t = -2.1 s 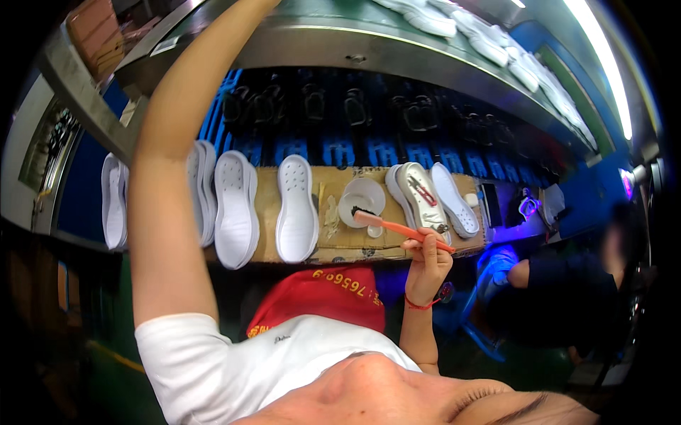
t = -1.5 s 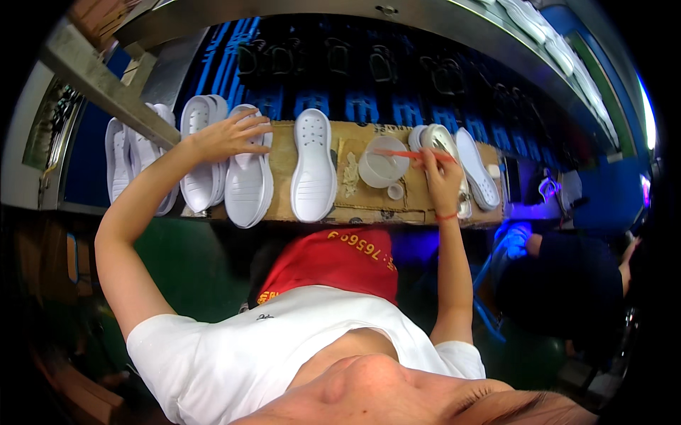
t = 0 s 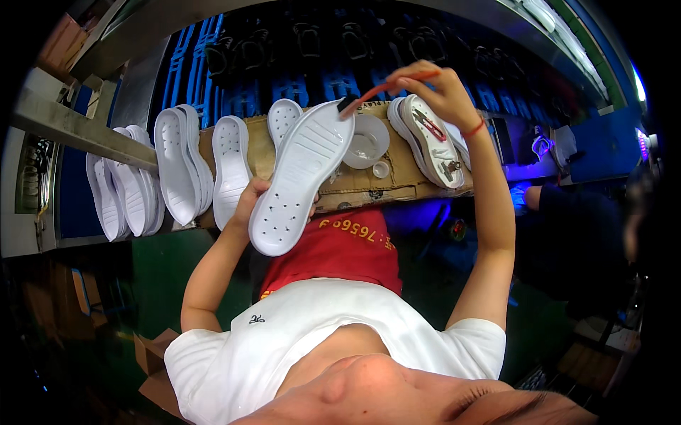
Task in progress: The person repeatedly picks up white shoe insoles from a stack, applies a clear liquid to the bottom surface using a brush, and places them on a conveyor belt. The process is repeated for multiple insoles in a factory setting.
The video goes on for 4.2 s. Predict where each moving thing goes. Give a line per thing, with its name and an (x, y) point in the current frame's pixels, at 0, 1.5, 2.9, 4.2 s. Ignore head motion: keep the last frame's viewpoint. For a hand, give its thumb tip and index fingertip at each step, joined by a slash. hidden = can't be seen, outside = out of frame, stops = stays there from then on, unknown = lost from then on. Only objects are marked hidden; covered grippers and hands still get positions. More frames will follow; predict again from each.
orange-handled brush: (383, 87) (371, 117) (398, 160) (335, 120)
white shoe sole: (301, 175) (252, 170) hidden hidden
white shoe sole: (176, 166) (176, 166) (174, 173) (295, 191)
left hand: (268, 183)/(313, 181) (298, 184)/(273, 141) (183, 148)/(192, 145) (263, 198)/(306, 199)
right hand: (394, 87)/(386, 85) (384, 112)/(377, 112) (422, 161)/(410, 156) (348, 121)/(341, 119)

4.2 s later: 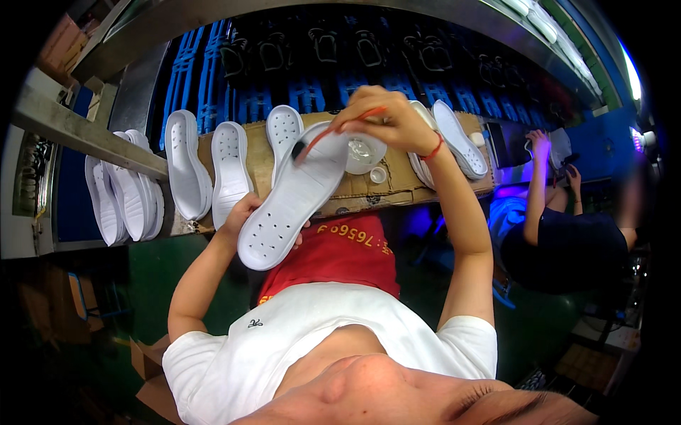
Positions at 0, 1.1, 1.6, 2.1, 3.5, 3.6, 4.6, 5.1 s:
orange-handled brush: (335, 125) (375, 158) (267, 165) (364, 132) (393, 145) (394, 142) (391, 144) (342, 109)
white shoe sole: (295, 195) (251, 179) (250, 188) (251, 185) hidden hidden hidden hidden
white shoe sole: (185, 165) (185, 165) (185, 165) (185, 165) (185, 165) (180, 173) (252, 164) (287, 195)
left hand: (263, 202)/(305, 204) (290, 196)/(271, 147) (286, 199)/(263, 144) (293, 191)/(265, 149) (201, 154)/(217, 146) (195, 159)/(212, 147) (246, 185)/(256, 163) (260, 197)/(298, 207)
right hand: (347, 126)/(341, 125) (388, 155)/(380, 155) (286, 165)/(274, 162) (379, 129)/(372, 126) (417, 139)/(405, 139) (414, 139)/(404, 139) (403, 134)/(395, 138) (353, 103)/(343, 106)

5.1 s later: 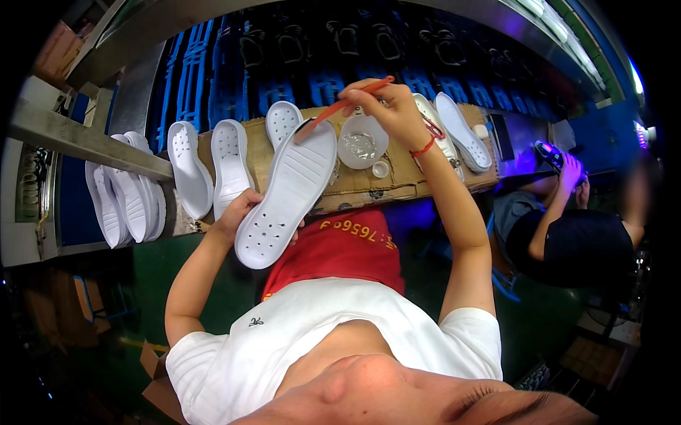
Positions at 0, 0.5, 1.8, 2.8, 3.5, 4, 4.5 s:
orange-handled brush: (343, 104) (373, 98) (289, 120) (448, 155) (387, 127) (383, 133) (358, 106)
white shoe sole: (288, 192) (298, 182) (253, 177) outside hidden hidden hidden
white shoe sole: (231, 169) (231, 169) (231, 169) (231, 169) (230, 181) (245, 150) (295, 188)
left hand: (262, 194)/(301, 203) (272, 187)/(314, 188) (295, 182)/(273, 141) outside (222, 165)/(246, 157) (233, 179)/(246, 158) (263, 187)/(302, 192)
right hand: (353, 98)/(344, 101) (387, 95)/(378, 93) (310, 114)/(300, 115) (482, 174)/(463, 159) (398, 122)/(395, 123) (390, 123)/(387, 127) (370, 100)/(361, 102)

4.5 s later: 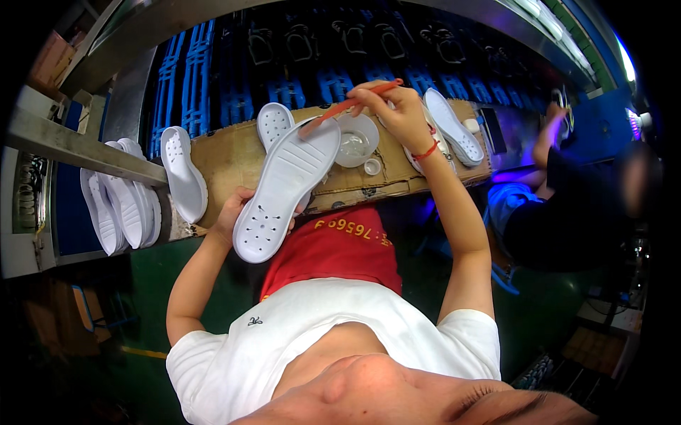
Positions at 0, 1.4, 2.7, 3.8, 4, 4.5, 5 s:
orange-handled brush: (347, 104) (335, 163) (363, 151) (361, 163) (357, 168) (357, 175) (361, 173)
white shoe sole: (287, 188) (250, 180) (253, 108) outside outside hidden hidden
white shoe sole: (127, 199) (127, 199) (127, 199) (127, 199) (127, 199) (126, 233) (188, 177)
stack of white shoe soles: (147, 199) (147, 199) (147, 199) (147, 199) (147, 199) (143, 225) (213, 170)
left hand: (256, 189)/(295, 192) (288, 192)/(259, 144) (287, 153)/(279, 73) (137, 243)/(139, 247) (130, 229)/(142, 228) (148, 271)/(149, 259) (211, 232)/(213, 216)
right hand: (358, 98)/(349, 101) (353, 156)/(341, 160) (404, 157)/(381, 148) (391, 160)/(376, 157) (384, 164)/(369, 161) stops

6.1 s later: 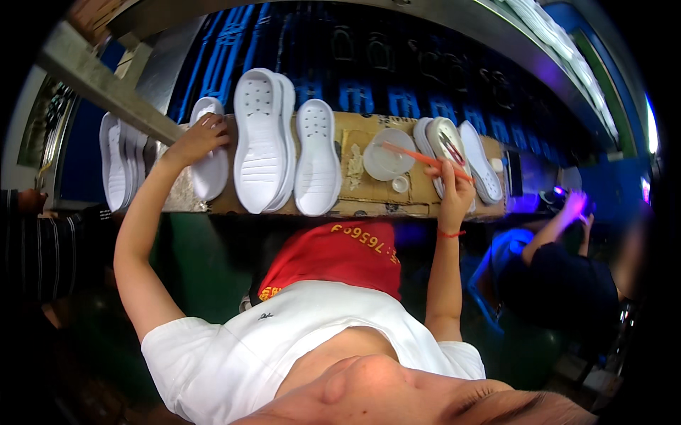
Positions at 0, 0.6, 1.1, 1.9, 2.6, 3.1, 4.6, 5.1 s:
orange-handled brush: (424, 158) (400, 145) (401, 143) (379, 135) (393, 190) (399, 179) (396, 188) (439, 198)
white shoe sole: (209, 152) (189, 167) (295, 119) (329, 198) (326, 150) (298, 179) (347, 146) hidden
left hand: (214, 145)/(225, 140) (191, 149)/(205, 118) (283, 126)/(282, 104) (298, 189)/(342, 208) (310, 172)/(330, 157) (334, 189)/(324, 142) (375, 176)/(386, 118) (353, 25)/(381, 25)
right hand: (446, 163)/(437, 158) (405, 140)/(406, 144) (408, 139)/(407, 142) (394, 134)/(385, 132) (412, 187)/(404, 184) (417, 179)/(406, 175) (439, 190)/(422, 183) (465, 205)/(452, 196)

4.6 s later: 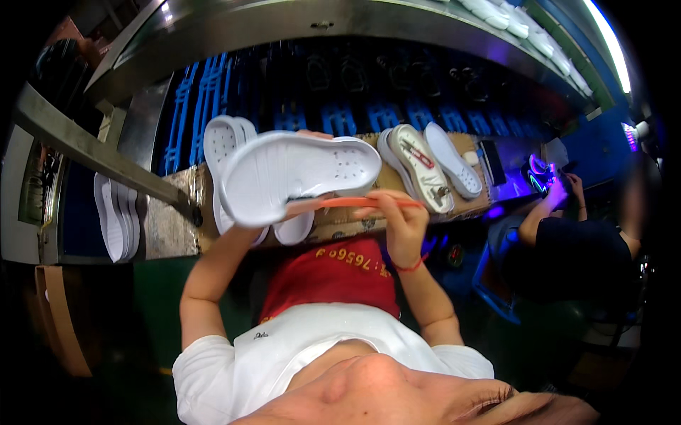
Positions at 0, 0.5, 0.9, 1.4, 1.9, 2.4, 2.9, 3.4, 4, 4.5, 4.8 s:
orange-handled brush: (353, 202) (406, 203) (377, 165) (361, 163) (373, 147) (359, 128) (360, 204) (347, 200) (381, 172) (304, 227) (454, 206)
white shoe sole: (221, 154) (221, 154) (231, 187) (261, 153) (290, 202) (306, 212) (296, 175) (268, 205) (265, 200) (271, 196) (308, 51)
left hand: (332, 195)/(327, 139) (284, 61)/(307, 55) (229, 159)/(243, 156) (224, 176)/(223, 150) (257, 212)/(293, 211) (268, 218)/(312, 223) (285, 211)/(300, 185) (309, 221)/(287, 174) (307, 217)/(284, 174) (298, 213)/(285, 169) (278, 69)/(303, 29)
right hand: (395, 195)/(379, 192) (433, 203)/(419, 198) (390, 159)/(385, 160) (365, 158)/(368, 160) (395, 131)/(382, 136) (371, 127)/(363, 126) (375, 197)/(366, 194) (368, 189)/(356, 191) (395, 171)/(388, 167) (334, 221)/(320, 219) (478, 222)/(465, 207)

